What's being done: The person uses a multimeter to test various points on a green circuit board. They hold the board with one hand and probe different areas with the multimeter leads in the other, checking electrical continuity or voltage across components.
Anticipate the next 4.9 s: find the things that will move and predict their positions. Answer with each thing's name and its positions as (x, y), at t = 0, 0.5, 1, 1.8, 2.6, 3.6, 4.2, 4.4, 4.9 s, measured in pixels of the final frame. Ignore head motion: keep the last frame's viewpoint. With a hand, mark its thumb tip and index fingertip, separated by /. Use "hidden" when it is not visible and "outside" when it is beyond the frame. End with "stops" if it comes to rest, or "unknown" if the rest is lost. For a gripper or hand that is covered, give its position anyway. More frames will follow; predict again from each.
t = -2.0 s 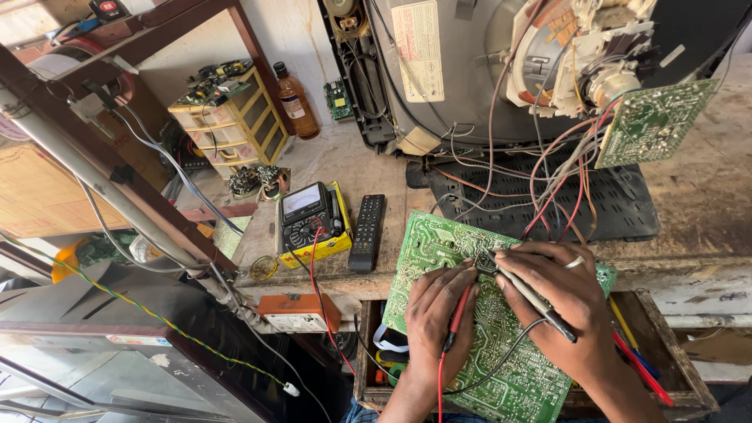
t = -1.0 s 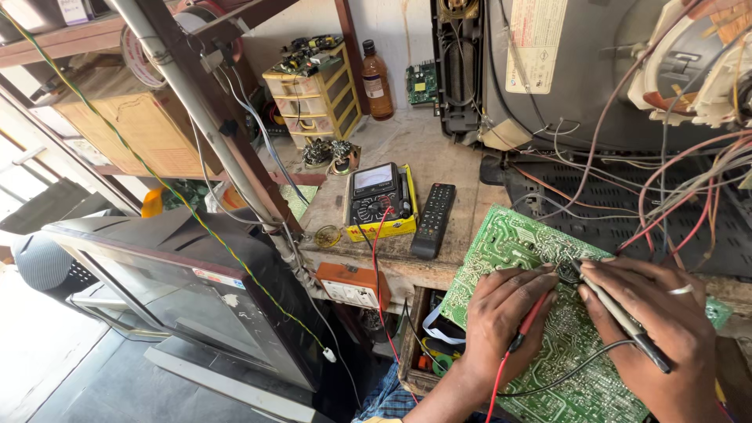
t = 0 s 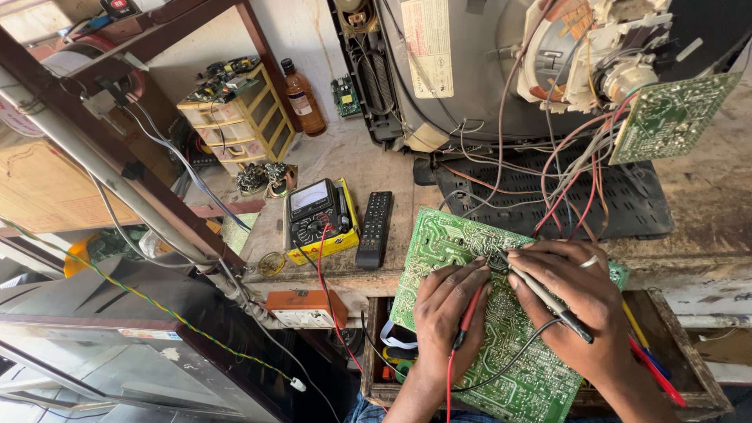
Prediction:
red multimeter probe: (468, 315) (469, 313) (469, 312) (468, 313) (464, 308) (469, 292) (470, 288) (467, 294) (468, 306)
left hand: (485, 291)/(486, 268) (486, 288)/(487, 267) (485, 288)/(486, 268) (484, 289)/(484, 266) (482, 280)/(482, 260) (483, 267)/(484, 247) (481, 267)/(482, 246) (478, 268)/(480, 245) (483, 278)/(485, 259)

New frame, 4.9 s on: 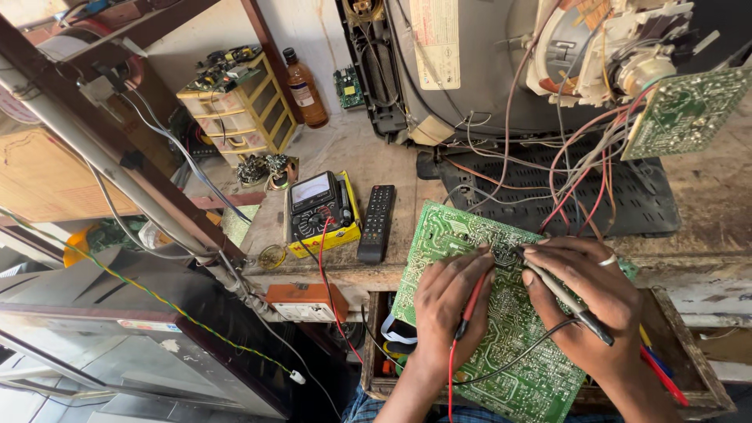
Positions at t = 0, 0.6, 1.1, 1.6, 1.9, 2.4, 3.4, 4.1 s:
red multimeter probe: (471, 303) (476, 316) (476, 315) (477, 312) (477, 309) (481, 312) stops
left hand: (487, 275)/(490, 255) (494, 290)/(495, 269) (493, 289)/(495, 268) (494, 287)/(496, 267) (493, 285)/(495, 263) (497, 287)/(501, 264) stops

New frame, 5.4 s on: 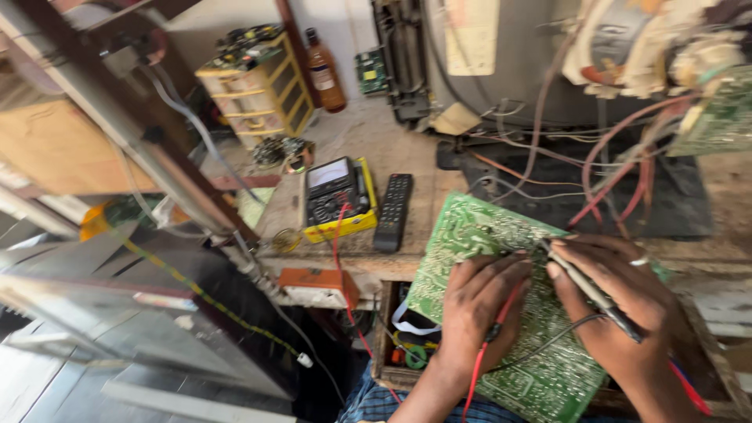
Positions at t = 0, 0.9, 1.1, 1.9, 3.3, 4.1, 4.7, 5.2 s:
grey and black multimeter probe: (593, 293) (622, 310) (621, 310) (617, 309) (611, 321) (608, 321) stops
left hand: (521, 285)/(528, 262) (523, 285)/(531, 260) (523, 285)/(532, 259) (525, 285)/(533, 260) (522, 301)/(528, 281) (529, 292)/(533, 272) stops
right hand: (553, 266)/(559, 242) (580, 275)/(587, 255) (577, 276)/(582, 259) (570, 282)/(576, 262) (562, 289)/(566, 274) (561, 292)/(565, 277) (562, 292)/(565, 274) (562, 287)/(568, 269)

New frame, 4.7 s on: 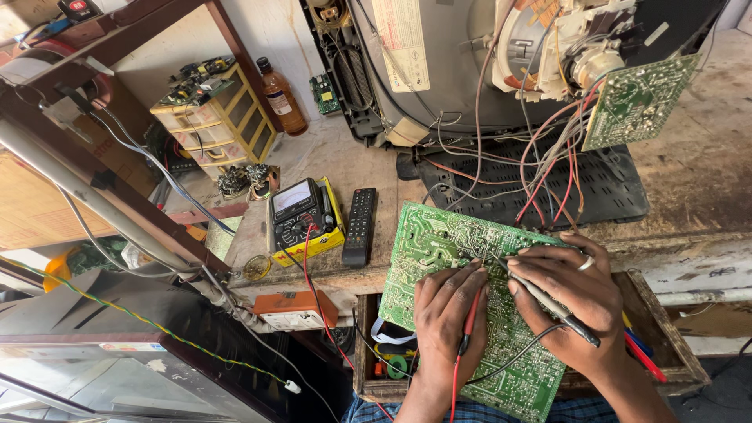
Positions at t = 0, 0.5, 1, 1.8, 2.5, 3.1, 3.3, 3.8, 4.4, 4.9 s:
red multimeter probe: (470, 318) (470, 319) (471, 316) (463, 319) (467, 318) (467, 317) (467, 317) (480, 361) stops
left hand: (481, 290)/(482, 270) (481, 288)/(481, 268) (480, 288)/(481, 267) (474, 290)/(475, 268) (480, 289)/(479, 269) (480, 287)/(480, 269) (480, 287)/(480, 269) (494, 324)/(494, 308) stops

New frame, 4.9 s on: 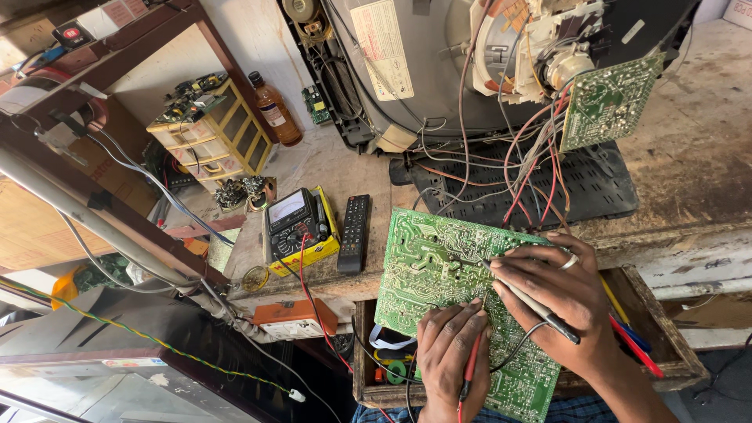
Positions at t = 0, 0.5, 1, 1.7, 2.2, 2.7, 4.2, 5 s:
red multimeter probe: (471, 363) (472, 361) (471, 361) (454, 333) (453, 311) stops
left hand: (489, 326)/(483, 313) (488, 326)/(484, 311) (487, 325)/(483, 312) (467, 300)/(463, 283) (466, 282)/(463, 263) stops

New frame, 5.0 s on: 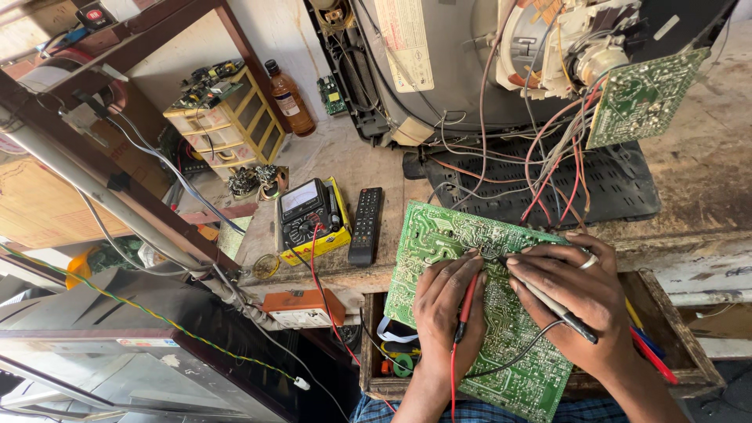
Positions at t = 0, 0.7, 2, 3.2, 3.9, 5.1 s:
large green circuit board: (495, 304) (495, 304) (495, 304) (463, 293) (469, 305) (481, 299)
red multimeter probe: (466, 305) (466, 322) (439, 354) (374, 296) (377, 293) (362, 318)
grey and black multimeter probe: (551, 304) (552, 303) (554, 305) (616, 300) (634, 342) (639, 351)
left hand: (479, 278)/(478, 259) (482, 291)/(482, 275) (453, 307)/(449, 298) (376, 274)/(381, 260) (381, 272)/(385, 257) (366, 294)/(365, 280)
right hand: (513, 285)/(510, 267) (515, 284)/(510, 267) (514, 282)/(512, 267) (596, 322)/(644, 271) (608, 351)/(657, 300) (610, 327)/(621, 294)

